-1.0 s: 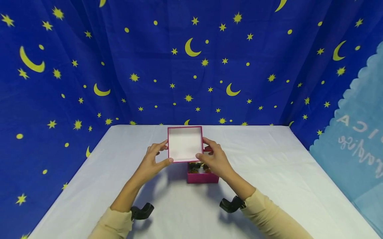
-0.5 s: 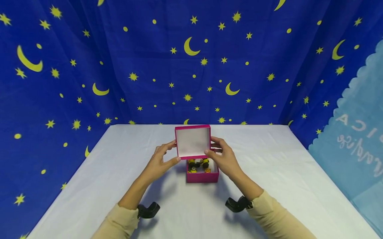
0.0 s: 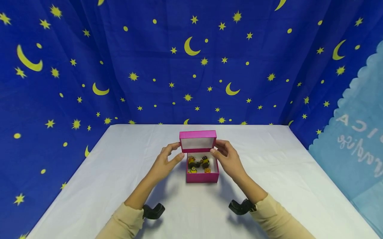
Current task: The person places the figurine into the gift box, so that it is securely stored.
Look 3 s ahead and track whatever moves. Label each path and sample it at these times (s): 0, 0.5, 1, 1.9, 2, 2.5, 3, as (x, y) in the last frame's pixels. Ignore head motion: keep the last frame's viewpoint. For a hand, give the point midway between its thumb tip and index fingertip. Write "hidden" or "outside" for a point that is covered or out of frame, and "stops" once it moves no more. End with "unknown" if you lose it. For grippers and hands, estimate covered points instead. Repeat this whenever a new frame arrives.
pink gift box lid: (198, 141) (202, 143) (203, 149) (202, 156) (202, 157) (202, 160) (202, 162)
left hand: (180, 149) (182, 150) (184, 151) (186, 160) (186, 160) (186, 163) (186, 165)
right hand: (211, 146) (215, 148) (216, 150) (215, 160) (215, 161) (215, 164) (215, 167)

